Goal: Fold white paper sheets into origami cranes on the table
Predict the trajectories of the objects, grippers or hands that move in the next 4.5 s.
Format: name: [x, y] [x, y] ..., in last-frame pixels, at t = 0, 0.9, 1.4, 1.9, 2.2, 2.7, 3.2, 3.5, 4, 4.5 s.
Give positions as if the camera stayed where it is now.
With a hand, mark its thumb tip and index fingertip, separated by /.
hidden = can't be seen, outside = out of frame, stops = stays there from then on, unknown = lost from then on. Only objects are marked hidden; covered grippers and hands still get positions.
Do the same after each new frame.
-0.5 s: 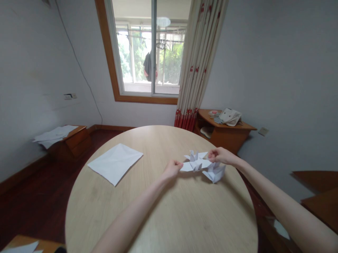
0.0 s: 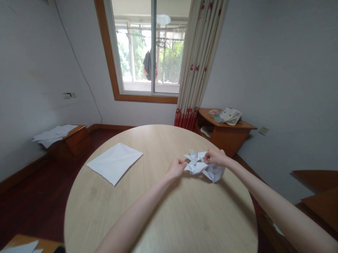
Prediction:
square white paper sheet: [116, 162] [116, 162] [116, 162] [116, 162] [116, 162] [116, 161] [119, 162] [124, 164] [140, 173] [153, 183]
right hand: [204, 162]/[207, 162] [205, 160]/[205, 162] [203, 159]/[207, 163] [203, 152]/[207, 156] [196, 145]/[194, 147] [156, 156]/[153, 152] [128, 174]/[125, 167] [137, 176]/[134, 168] [157, 182]/[148, 173] [177, 191]/[163, 181]

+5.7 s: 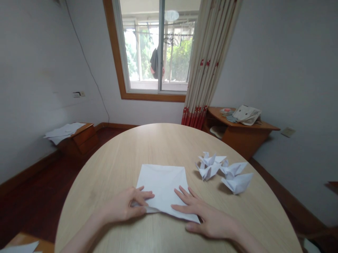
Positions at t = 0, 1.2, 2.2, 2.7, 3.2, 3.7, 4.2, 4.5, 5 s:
square white paper sheet: [164, 189] [167, 195] [170, 191] [167, 197] stops
left hand: [146, 212]/[152, 213] [148, 185]/[141, 163] [162, 200]/[161, 176] [165, 211]/[166, 182] [164, 209]/[168, 187] [167, 213]/[167, 187] [161, 213]/[166, 188] [154, 217]/[162, 188] [147, 222]/[156, 187]
right hand: [185, 232]/[171, 205] [193, 184]/[189, 181] [187, 193]/[185, 175] [175, 203]/[168, 184] [172, 211]/[168, 189] [172, 211]/[166, 190] [178, 209]/[168, 191] [182, 213]/[173, 191] unknown

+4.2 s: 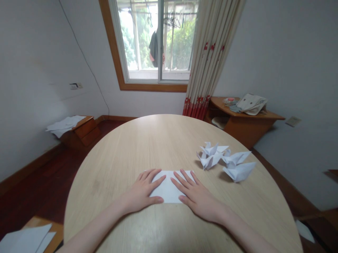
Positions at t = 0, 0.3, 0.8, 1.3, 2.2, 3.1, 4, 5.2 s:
left hand: [163, 199]/[167, 177] [156, 203]/[163, 177] [149, 208]/[157, 176] [148, 209]/[156, 173] [169, 200]/[166, 171] [168, 204]/[169, 171] [165, 189]/[167, 170] [148, 199]/[163, 181]

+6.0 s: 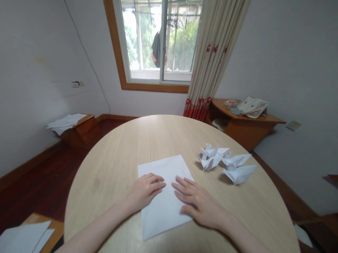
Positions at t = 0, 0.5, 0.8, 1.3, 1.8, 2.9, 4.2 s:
left hand: [162, 188]/[166, 186] [159, 188]/[168, 184] [165, 203]/[169, 180] [159, 231]/[171, 182] [153, 213]/[171, 202] [156, 198]/[159, 203] [152, 180]/[151, 165]
right hand: [178, 211]/[171, 196] [178, 220]/[169, 189] [177, 215]/[170, 186] [178, 209]/[171, 185] [179, 205]/[170, 188] [188, 202]/[176, 194] [193, 183]/[199, 167]

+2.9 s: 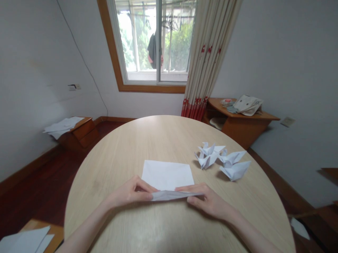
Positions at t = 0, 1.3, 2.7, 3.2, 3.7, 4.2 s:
left hand: [155, 197]/[158, 202] [150, 179]/[149, 165] [167, 196]/[166, 176] [167, 195]/[167, 176] [162, 193]/[167, 177] [160, 199]/[166, 178]
right hand: [186, 199]/[174, 193] [190, 181]/[195, 165] [174, 195]/[168, 177] [172, 194]/[168, 176] [173, 192]/[167, 177] [178, 192]/[168, 178]

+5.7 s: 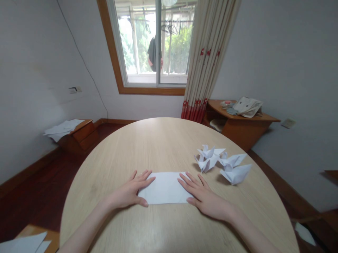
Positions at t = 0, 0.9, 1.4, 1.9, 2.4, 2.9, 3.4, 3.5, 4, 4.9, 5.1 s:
square white paper sheet: [166, 188] [165, 186] [165, 187] [167, 188] [168, 179] [167, 184] [167, 192] [167, 192] [169, 193] [167, 193] [166, 194]
left hand: [148, 205]/[156, 177] [152, 196]/[154, 166] [149, 180]/[153, 165] [146, 177]/[151, 167] [141, 176]/[148, 168] [141, 181]/[149, 172] [145, 183]/[154, 178] [149, 185]/[157, 180] [161, 200]/[168, 188] [157, 197]/[165, 183] [156, 196]/[165, 183]
right hand: [187, 198]/[177, 180] [184, 197]/[176, 178] [184, 189]/[178, 171] [192, 179]/[188, 163] [200, 180]/[190, 170] [203, 189]/[195, 177] [201, 187]/[192, 178] [197, 186]/[188, 176] [179, 194]/[172, 180] [175, 227]/[166, 189] [178, 237]/[165, 190]

